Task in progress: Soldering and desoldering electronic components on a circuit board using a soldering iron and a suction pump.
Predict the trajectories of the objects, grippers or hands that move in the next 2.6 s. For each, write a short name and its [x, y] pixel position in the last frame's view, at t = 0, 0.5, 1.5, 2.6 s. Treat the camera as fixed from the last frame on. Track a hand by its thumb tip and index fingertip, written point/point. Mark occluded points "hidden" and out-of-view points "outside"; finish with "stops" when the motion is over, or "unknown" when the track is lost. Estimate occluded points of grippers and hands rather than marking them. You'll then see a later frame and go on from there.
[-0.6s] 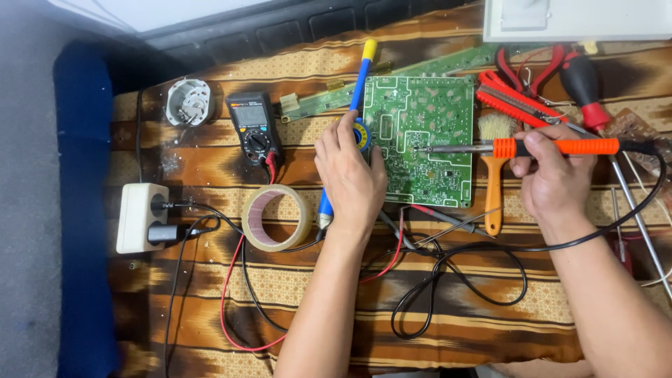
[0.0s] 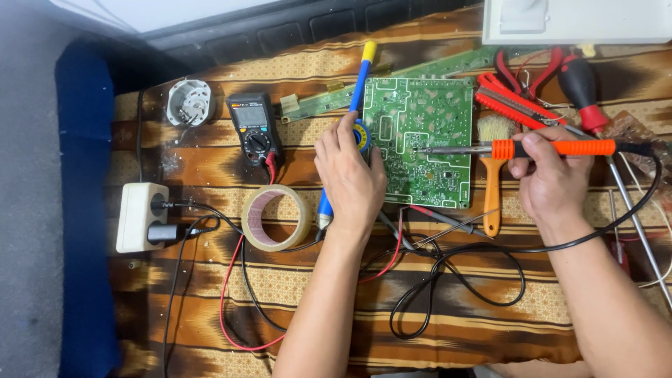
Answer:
orange-handled soldering iron: [517, 149] [513, 152] [521, 146] [586, 141]
right hand: [527, 135]/[525, 141] [521, 141]/[518, 145] [535, 132]/[534, 142] [615, 139]/[592, 134]

